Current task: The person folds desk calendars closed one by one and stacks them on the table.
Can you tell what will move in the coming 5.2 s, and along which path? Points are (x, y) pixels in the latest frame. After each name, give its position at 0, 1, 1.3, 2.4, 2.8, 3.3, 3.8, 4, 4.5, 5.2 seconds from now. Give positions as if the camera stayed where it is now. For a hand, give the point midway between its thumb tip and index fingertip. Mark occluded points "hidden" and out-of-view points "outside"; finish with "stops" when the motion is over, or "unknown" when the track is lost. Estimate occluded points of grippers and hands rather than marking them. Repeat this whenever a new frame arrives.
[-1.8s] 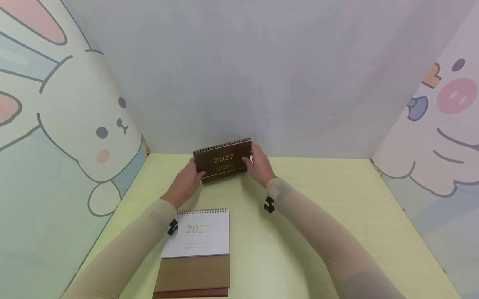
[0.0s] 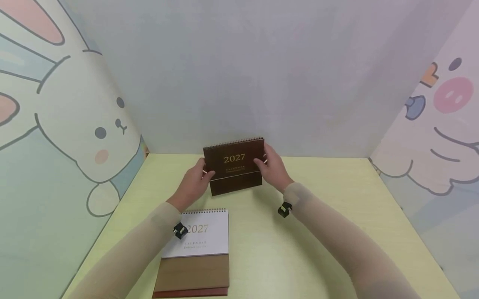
dark brown 2027 desk calendar: (235, 166) (249, 176) (255, 184) (265, 208) (270, 221) (272, 236) (270, 246) stops
left hand: (212, 168) (225, 175) (229, 184) (240, 206) (243, 218) (245, 232) (245, 243) (244, 246) stops
right hand: (255, 150) (273, 176) (278, 186) (292, 215) (297, 231) (299, 248) (298, 257) stops

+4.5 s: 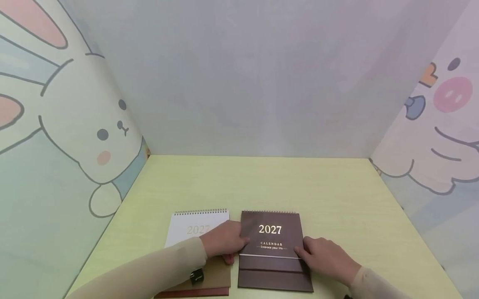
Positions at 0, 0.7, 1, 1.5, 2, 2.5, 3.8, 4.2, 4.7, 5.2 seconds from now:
left hand: (244, 249) (244, 249) (242, 241) (270, 233) (274, 249) (273, 254) unknown
right hand: (302, 256) (302, 256) (303, 253) (282, 239) (275, 247) (274, 249) stops

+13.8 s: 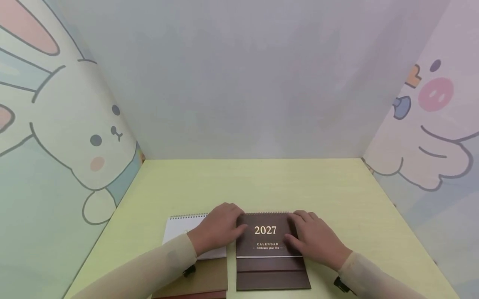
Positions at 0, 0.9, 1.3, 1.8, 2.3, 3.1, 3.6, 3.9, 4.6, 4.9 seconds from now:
dark brown 2027 desk calendar: (269, 250) (270, 250) (269, 249) (269, 249) (269, 246) (270, 237) (270, 235) (270, 235) (271, 231) (270, 231)
left hand: (244, 224) (239, 233) (240, 234) (244, 233) (241, 226) (243, 217) (239, 216) (239, 216) (237, 211) (237, 211)
right hand: (289, 229) (291, 233) (289, 235) (289, 234) (293, 230) (297, 220) (298, 218) (298, 217) (299, 212) (299, 211)

